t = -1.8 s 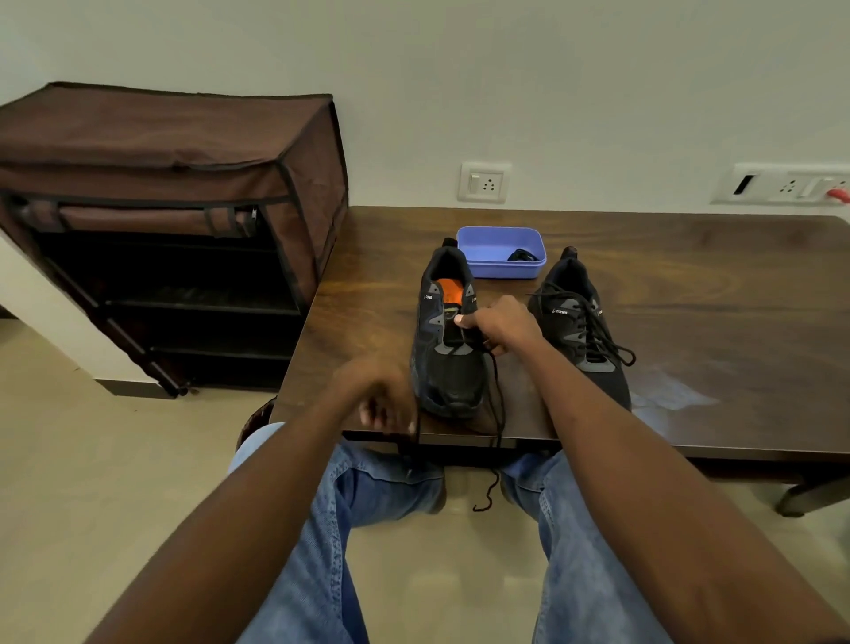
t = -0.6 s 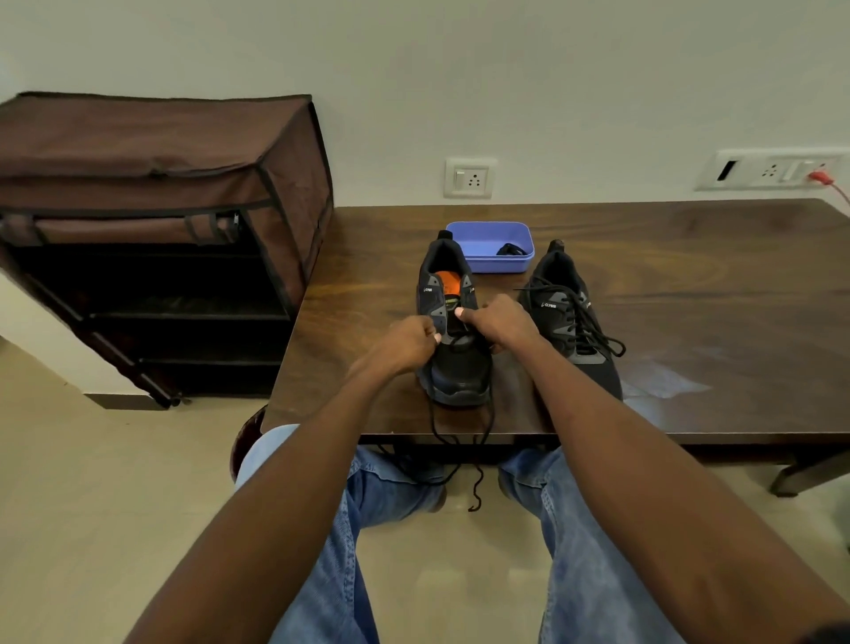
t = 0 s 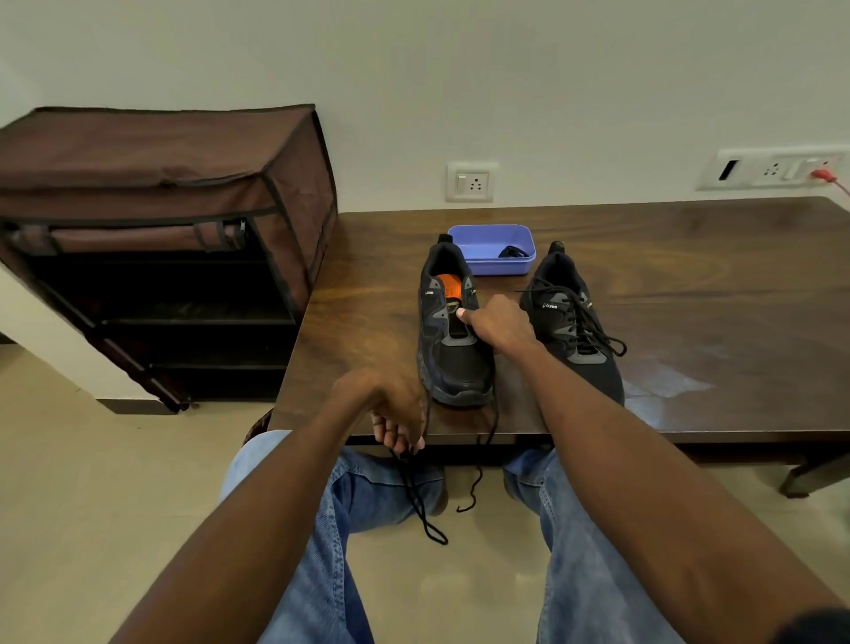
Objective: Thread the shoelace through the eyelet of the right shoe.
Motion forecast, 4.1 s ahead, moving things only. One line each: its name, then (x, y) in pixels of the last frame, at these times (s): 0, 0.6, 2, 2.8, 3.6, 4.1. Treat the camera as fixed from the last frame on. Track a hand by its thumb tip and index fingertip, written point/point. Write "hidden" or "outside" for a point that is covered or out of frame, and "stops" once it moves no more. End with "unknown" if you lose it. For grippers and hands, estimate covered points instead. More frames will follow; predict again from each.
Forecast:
black shoelace: (409, 471) (489, 428) (482, 304) (461, 312) (455, 320) (447, 324)
left hand: (417, 439)/(411, 447) (446, 390)/(432, 400) (410, 318)/(415, 316) (438, 309)/(433, 312) (428, 323)/(429, 324) (429, 325)/(430, 326)
right hand: (458, 308)/(478, 321) (493, 356)/(494, 359) (545, 288)/(542, 299) (485, 310)/(486, 318) (465, 317)/(458, 321) (463, 317)/(467, 328)

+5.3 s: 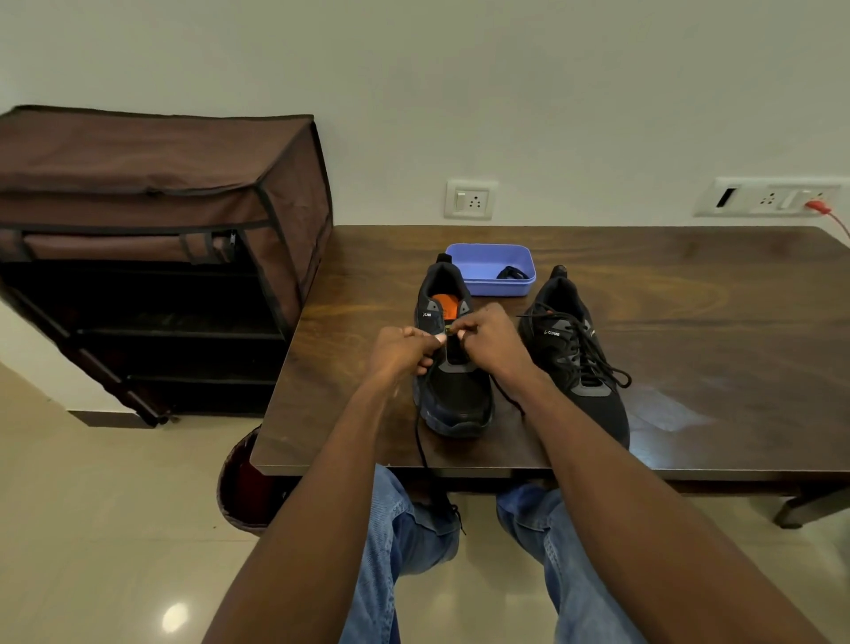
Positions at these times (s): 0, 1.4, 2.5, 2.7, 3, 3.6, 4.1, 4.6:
black shoelace: (448, 336) (390, 331) (436, 346) (427, 343) (420, 346) (421, 409) (435, 338) (472, 316)
left hand: (440, 340)/(435, 346) (299, 319)/(296, 307) (434, 345)/(433, 352) (420, 338)/(420, 350) (412, 348)/(414, 356) (433, 381)/(420, 386) (411, 342)/(415, 337) (387, 358)/(395, 368)
right hand: (463, 333)/(448, 333) (476, 333)/(460, 335) (462, 332)/(457, 338) (466, 332)/(460, 336) (470, 331)/(464, 335) (475, 344)/(470, 345) (458, 328)/(457, 324) (510, 294)/(508, 291)

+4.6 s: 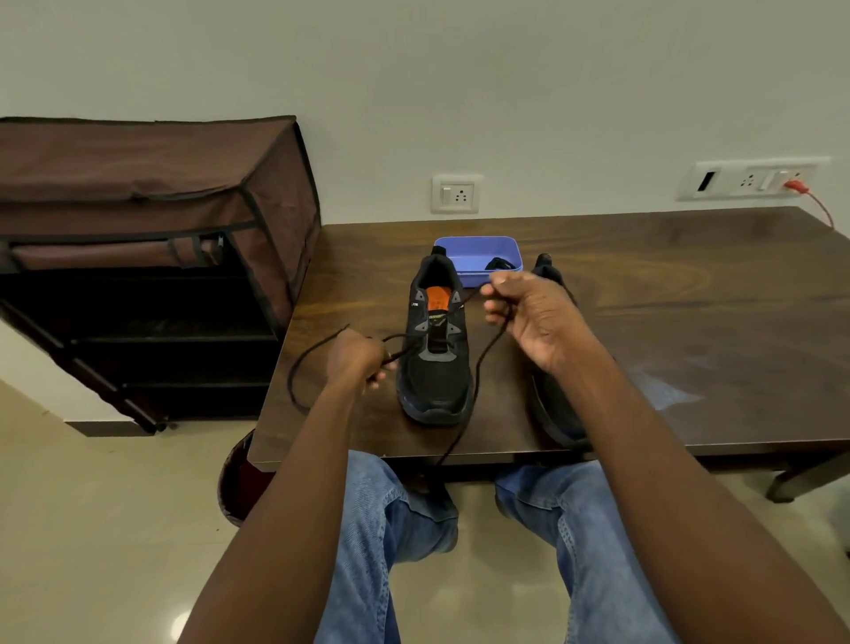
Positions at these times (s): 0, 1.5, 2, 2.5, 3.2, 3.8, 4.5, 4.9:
black shoelace: (458, 305) (427, 317) (450, 328) (345, 383) (346, 381) (343, 381) (486, 317) (469, 329)
left hand: (378, 351)/(386, 361) (393, 317)/(400, 319) (445, 328)/(450, 323) (431, 330)/(429, 332) (439, 335)/(441, 342) (441, 339)/(422, 323) (434, 329)/(440, 319) (436, 330)/(441, 319)
right hand: (493, 281)/(491, 278) (469, 321)/(468, 324) (462, 324)/(462, 317) (478, 330)/(476, 330) (459, 346)/(464, 349) (457, 348)/(468, 347) (522, 300)/(521, 304) (482, 321)/(484, 310)

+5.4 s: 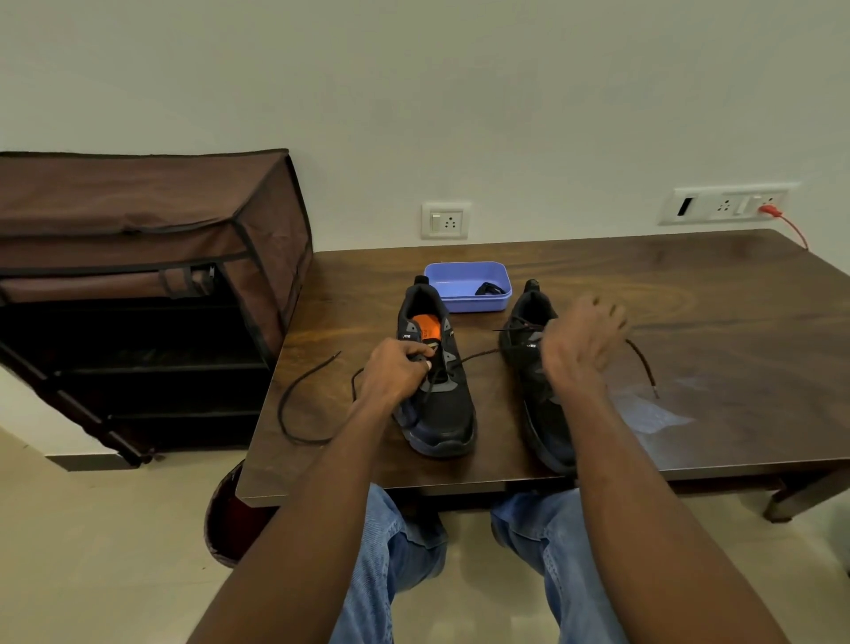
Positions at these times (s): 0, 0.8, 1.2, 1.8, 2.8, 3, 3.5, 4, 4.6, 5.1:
black shoelace: (485, 353) (466, 364) (478, 365) (439, 373) (430, 344) (455, 306) (460, 354) (439, 343) (419, 375) (447, 351)
left hand: (424, 359)/(433, 348) (424, 362)/(434, 349) (427, 361)/(437, 350) (412, 366)/(412, 383) (411, 354)/(421, 326) (416, 335)/(419, 334) (442, 353)/(444, 331) (423, 341)/(427, 343) (384, 342)/(386, 329) (444, 355)/(448, 351)
right hand: (568, 317)/(582, 311) (479, 346)/(481, 340) (508, 350)/(509, 357) (468, 367)/(471, 378) (445, 307)/(443, 313) (487, 288)/(491, 289) (446, 332)/(452, 342) (454, 336)/(451, 340) (462, 342)/(461, 352) (448, 345)/(452, 352)

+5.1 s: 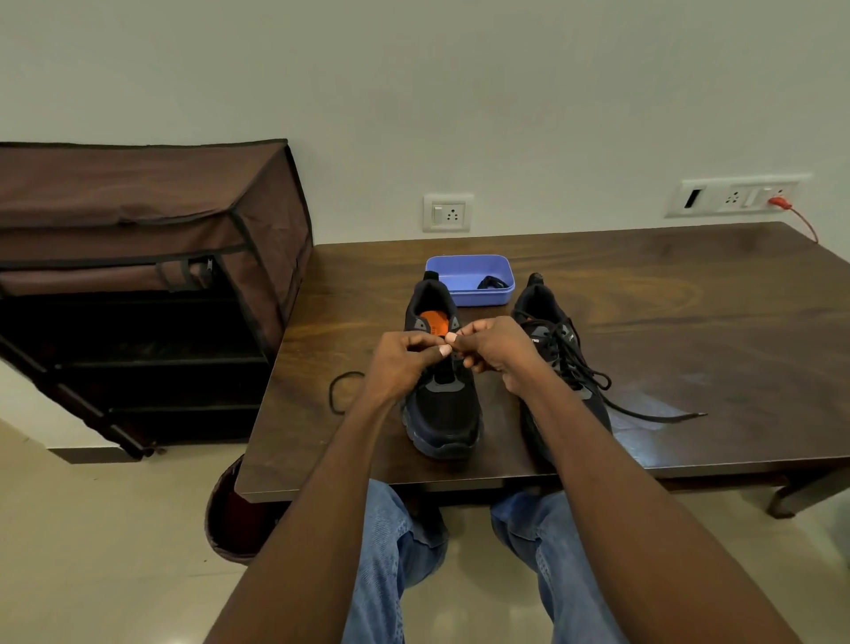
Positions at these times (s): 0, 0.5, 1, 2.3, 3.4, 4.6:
black shoelace: (449, 347) (481, 367) (468, 366) (453, 358) (484, 331) (467, 361)
left hand: (445, 351)/(450, 347) (443, 355)/(437, 346) (448, 351)/(453, 360) (435, 347)/(434, 328) stops
right hand: (450, 340)/(454, 347) (480, 347)/(477, 347) (468, 359)/(473, 363) (461, 352)/(462, 361) (568, 298)/(573, 289) (473, 348)/(480, 357)

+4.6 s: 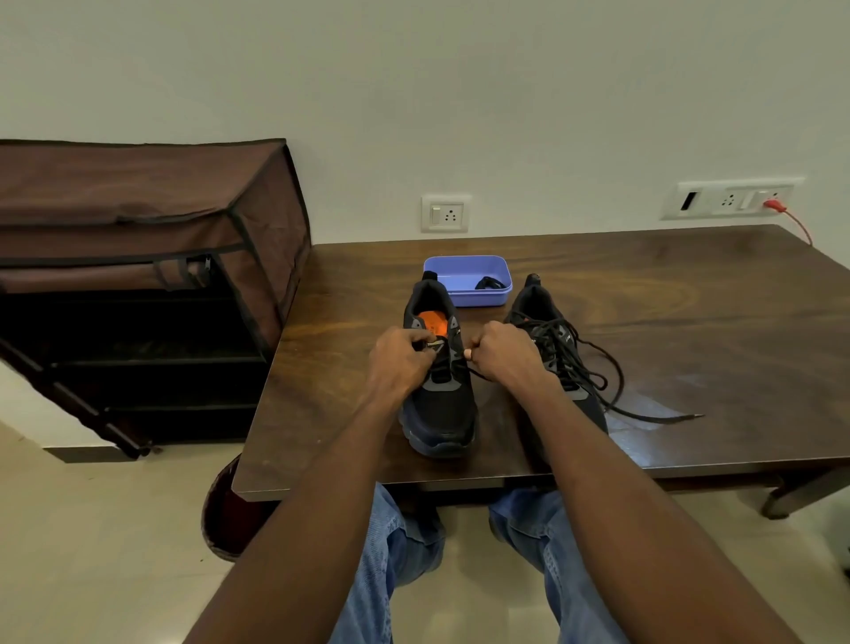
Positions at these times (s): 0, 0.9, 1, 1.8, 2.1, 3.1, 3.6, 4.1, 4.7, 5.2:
black shoelace: (465, 361) (445, 391) (438, 382) (428, 349) (454, 355) (431, 354) (425, 356) (422, 360) (422, 351) (385, 334)
left hand: (429, 346)/(429, 330) (403, 352)/(422, 357) (411, 346)/(438, 355) (420, 351)/(418, 352) (394, 354)/(404, 349) (410, 344)/(406, 352) (404, 358)/(408, 360) (402, 362)/(407, 363) (411, 350)/(410, 357) (318, 317)/(313, 311)
right hand: (471, 348)/(478, 357) (423, 345)/(407, 339) (428, 328)/(422, 326) (439, 354)/(436, 361) (505, 348)/(510, 353) (448, 344)/(439, 348) (439, 352)/(436, 364) (433, 361)/(424, 362) (440, 353)/(425, 362) (447, 335)/(440, 340)

